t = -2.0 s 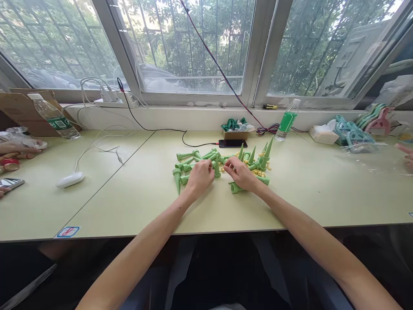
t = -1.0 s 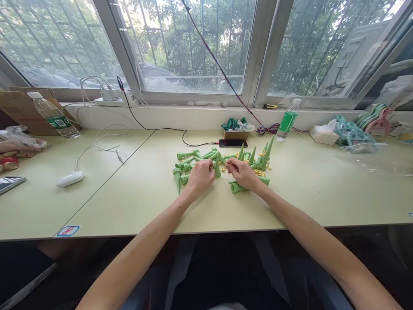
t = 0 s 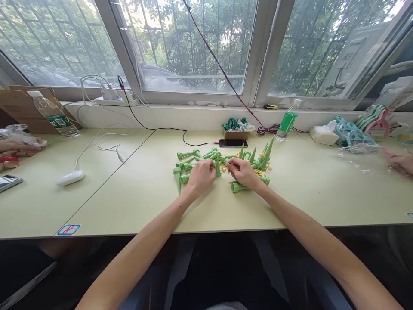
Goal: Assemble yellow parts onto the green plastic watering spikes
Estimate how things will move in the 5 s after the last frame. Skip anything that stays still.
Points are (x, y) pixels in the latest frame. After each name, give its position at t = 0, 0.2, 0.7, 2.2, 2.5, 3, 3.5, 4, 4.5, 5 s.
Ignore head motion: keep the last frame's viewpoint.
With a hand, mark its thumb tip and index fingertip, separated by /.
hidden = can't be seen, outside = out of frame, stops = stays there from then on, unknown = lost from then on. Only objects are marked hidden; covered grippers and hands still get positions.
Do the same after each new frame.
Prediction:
left hand: (211, 170)/(214, 172) (211, 170)/(214, 172) (215, 159)/(214, 168) (222, 168)/(217, 173) stops

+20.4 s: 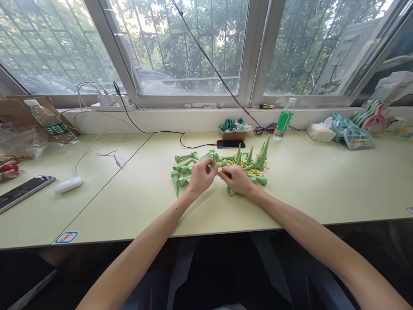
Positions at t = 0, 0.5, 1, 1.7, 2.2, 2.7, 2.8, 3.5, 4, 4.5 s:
green plastic watering spike: (214, 164) (214, 161) (224, 149) (229, 153) stops
left hand: (219, 164)/(215, 169) (220, 161)/(218, 165) (225, 145)/(226, 148) (232, 150)/(228, 154) (231, 156)/(227, 157) (223, 166)/(225, 155) (224, 166)/(226, 155) (224, 167)/(227, 158) (223, 167)/(226, 161) (222, 162)/(224, 162)

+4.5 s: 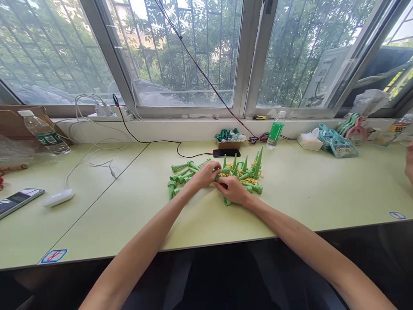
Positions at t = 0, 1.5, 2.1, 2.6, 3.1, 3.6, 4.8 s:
left hand: (219, 171)/(221, 171) (217, 175)/(217, 164) (220, 176)/(220, 165) (221, 178)/(222, 168) (222, 178)/(223, 167) (221, 179)/(222, 168) (216, 173)/(214, 163)
right hand: (216, 184)/(225, 190) (223, 163)/(227, 170) (227, 175)/(223, 174) (235, 175)/(229, 174) (235, 177)/(230, 176) (235, 176)/(230, 176) (222, 171)/(218, 167)

